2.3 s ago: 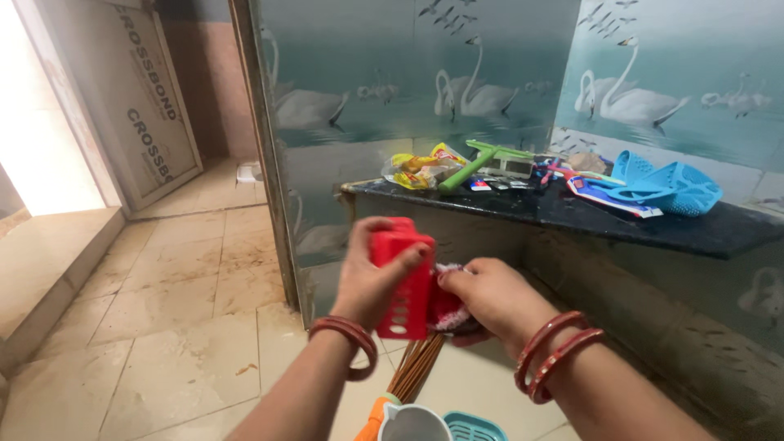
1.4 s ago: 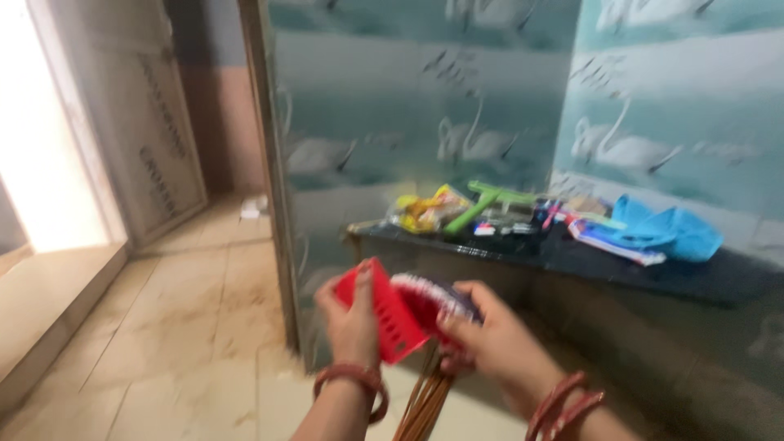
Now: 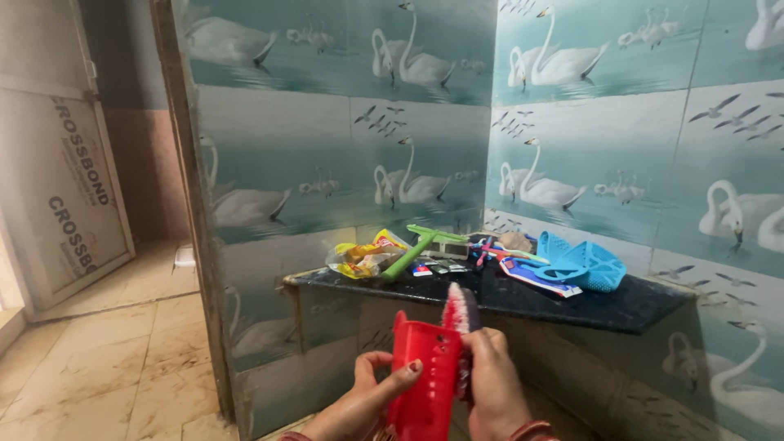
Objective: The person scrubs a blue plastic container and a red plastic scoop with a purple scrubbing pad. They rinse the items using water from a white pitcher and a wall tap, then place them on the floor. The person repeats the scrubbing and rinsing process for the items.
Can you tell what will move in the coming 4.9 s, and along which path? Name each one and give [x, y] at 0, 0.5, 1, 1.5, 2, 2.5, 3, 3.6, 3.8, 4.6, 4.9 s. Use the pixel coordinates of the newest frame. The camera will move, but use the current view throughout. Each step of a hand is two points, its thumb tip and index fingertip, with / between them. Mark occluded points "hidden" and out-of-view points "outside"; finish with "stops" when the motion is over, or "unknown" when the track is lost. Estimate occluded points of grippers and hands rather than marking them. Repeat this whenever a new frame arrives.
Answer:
red slotted plastic holder: [425, 380] [317, 347] [318, 312] [343, 346] [334, 322] [355, 340] [333, 350] [284, 370] [320, 363] [404, 324] [428, 338]
purple scrub brush with red and white bristles: [461, 331] [357, 359] [368, 332] [415, 361] [384, 340] [418, 355] [372, 352] [354, 409] [373, 378] [484, 353] [499, 326]
left hand: [408, 363]/[390, 357] [319, 317]/[284, 316] [325, 284]/[288, 278] [302, 314]/[335, 300] [347, 300]/[311, 302] [312, 318]/[344, 312] [327, 322]/[313, 334] [265, 343]/[262, 358] [289, 337]/[305, 342] [377, 319]/[389, 314] [403, 323]/[413, 322]
right hand: [472, 334]/[468, 334] [358, 405]/[374, 338] [370, 366]/[369, 323] [417, 331]/[403, 319] [370, 368]/[385, 328] [413, 329]/[397, 323] [365, 385]/[367, 349] [343, 401]/[338, 384] [365, 374]/[359, 360] [489, 334]/[477, 334] [507, 314]/[498, 314]

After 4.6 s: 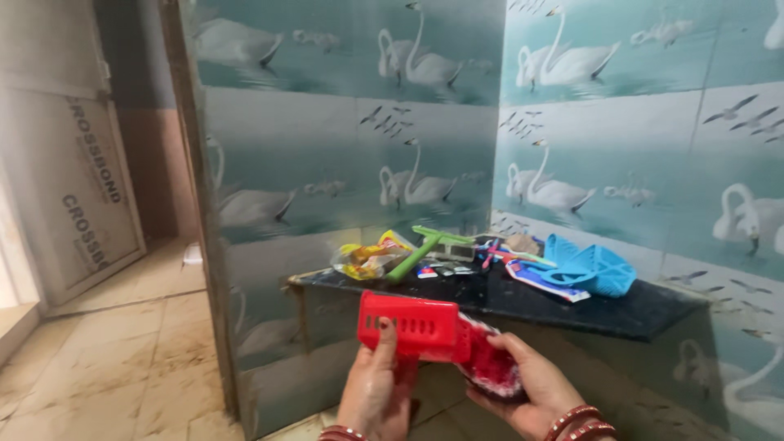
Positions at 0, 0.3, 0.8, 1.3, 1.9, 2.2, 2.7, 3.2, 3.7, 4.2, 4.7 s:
red slotted plastic holder: [409, 327] [433, 342] [480, 345] [362, 405] outside outside outside outside outside outside outside
purple scrub brush with red and white bristles: [490, 359] [506, 331] [521, 284] [515, 298] stops
left hand: [382, 322]/[394, 317] [409, 327]/[419, 326] [455, 331]/[461, 335] [355, 396]/[356, 407] outside outside outside outside outside outside outside
right hand: [496, 339]/[483, 339] [515, 319]/[506, 319] [540, 273]/[558, 276] [446, 374]/[447, 377] outside outside outside outside outside outside outside

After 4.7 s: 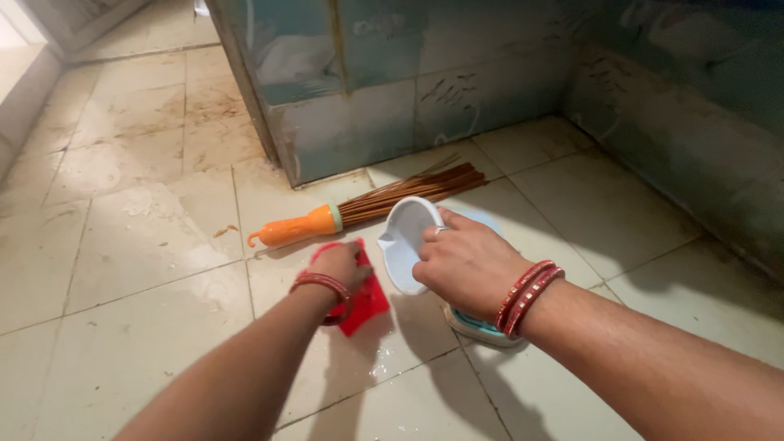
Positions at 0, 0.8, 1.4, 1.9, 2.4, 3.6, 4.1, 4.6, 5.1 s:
red slotted plastic holder: [355, 292] [352, 302] [357, 260] [391, 252] [413, 232] [373, 242] [357, 223] [398, 182] [397, 206]
white plastic pitcher: [423, 247] [412, 263] [408, 330] stops
left hand: [369, 271]/[358, 261] [325, 324]/[348, 327] [340, 270]/[355, 259] [370, 201]/[371, 206] [376, 187]/[377, 199] [349, 192]/[381, 201] [335, 174]/[351, 184] [341, 160]/[356, 168] [367, 177]/[385, 184]
right hand: [438, 278]/[442, 285] [420, 266]/[423, 258] [367, 301]/[378, 286] [402, 302]/[403, 298] [417, 307]/[414, 300] [367, 238]/[345, 219] [370, 293]/[368, 274] [347, 216]/[349, 213] [388, 262]/[386, 259]

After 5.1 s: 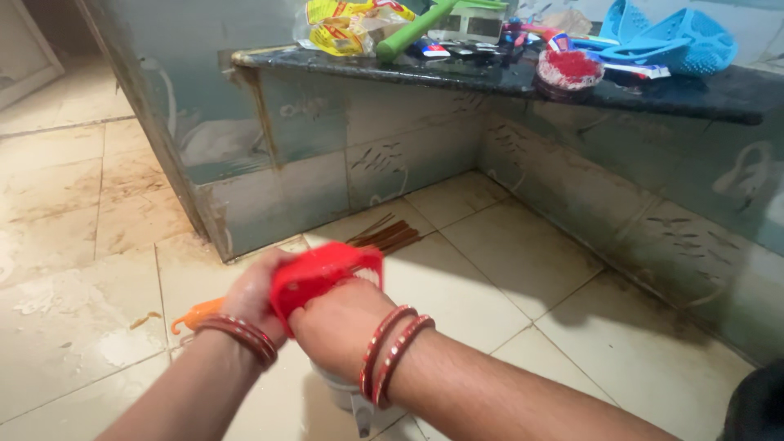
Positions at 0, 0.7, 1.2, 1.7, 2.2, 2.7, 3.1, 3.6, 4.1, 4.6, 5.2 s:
red slotted plastic holder: [325, 276] [331, 278] [317, 273] [313, 314] [295, 352] [259, 294] [277, 298] [318, 330] [357, 361] [390, 371] [390, 371]
white plastic pitcher: [347, 392] [347, 392] [347, 392] [347, 392] [347, 392] [317, 377] outside [283, 370] [515, 403] outside outside
left hand: [294, 251]/[314, 255] [290, 249]/[307, 251] [285, 261]/[306, 261] [313, 256]/[342, 260] [297, 294]/[283, 299] [257, 277]/[245, 263] [293, 317]/[281, 308] [363, 311]/[373, 311] [360, 391]/[376, 355] [446, 364]/[446, 353] [532, 306]/[519, 315]
right hand: [318, 333]/[317, 330] [344, 327]/[333, 326] [330, 323]/[329, 317] [346, 236]/[332, 261] [347, 319]/[351, 320] [363, 346]/[372, 339] [319, 328]/[338, 320] [336, 287]/[342, 314] [426, 346]/[454, 329] [481, 421]/[486, 368] [603, 342]/[598, 317]

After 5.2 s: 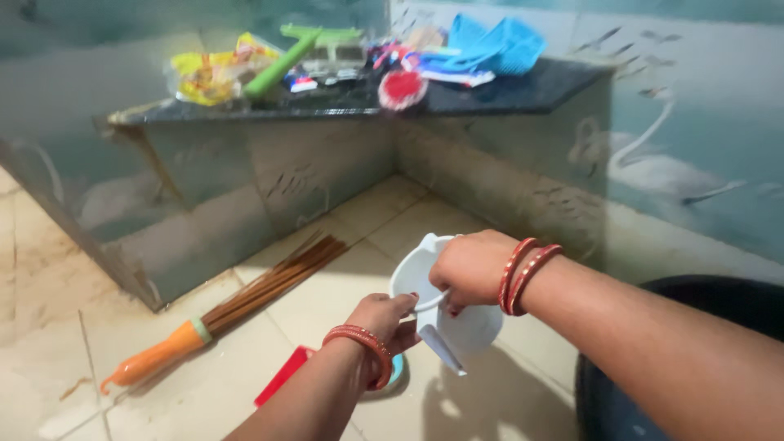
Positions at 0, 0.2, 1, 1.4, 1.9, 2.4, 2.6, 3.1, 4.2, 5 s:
white plastic pitcher: [446, 300] [496, 264] outside outside outside outside outside outside outside outside
left hand: [412, 295]/[410, 304] [451, 266]/[449, 263] outside outside outside outside outside outside outside outside
right hand: [450, 314]/[449, 294] [517, 290]/[505, 268] outside outside outside outside outside outside outside outside

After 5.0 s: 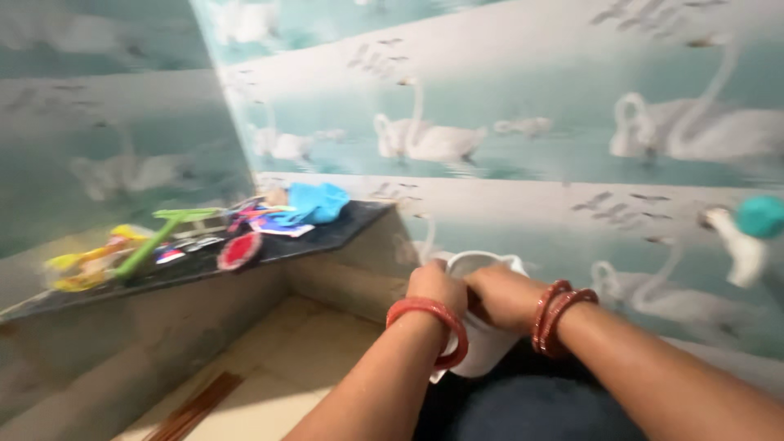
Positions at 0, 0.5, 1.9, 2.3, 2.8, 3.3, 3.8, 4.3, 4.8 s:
purple scrub brush with red and white bristles: [240, 251] [240, 251] [192, 333] outside outside outside outside outside outside
white plastic pitcher: [478, 316] [319, 330] [284, 352] [313, 429] [328, 411] stops
left hand: [453, 282]/[449, 268] [273, 298]/[279, 291] [187, 352]/[197, 333] outside/[203, 431] outside outside outside outside outside
right hand: [474, 305]/[468, 305] [286, 336]/[296, 341] [266, 349]/[278, 329] [300, 430]/[311, 425] outside/[317, 423] outside outside [233, 431]/[237, 437] outside/[240, 434]

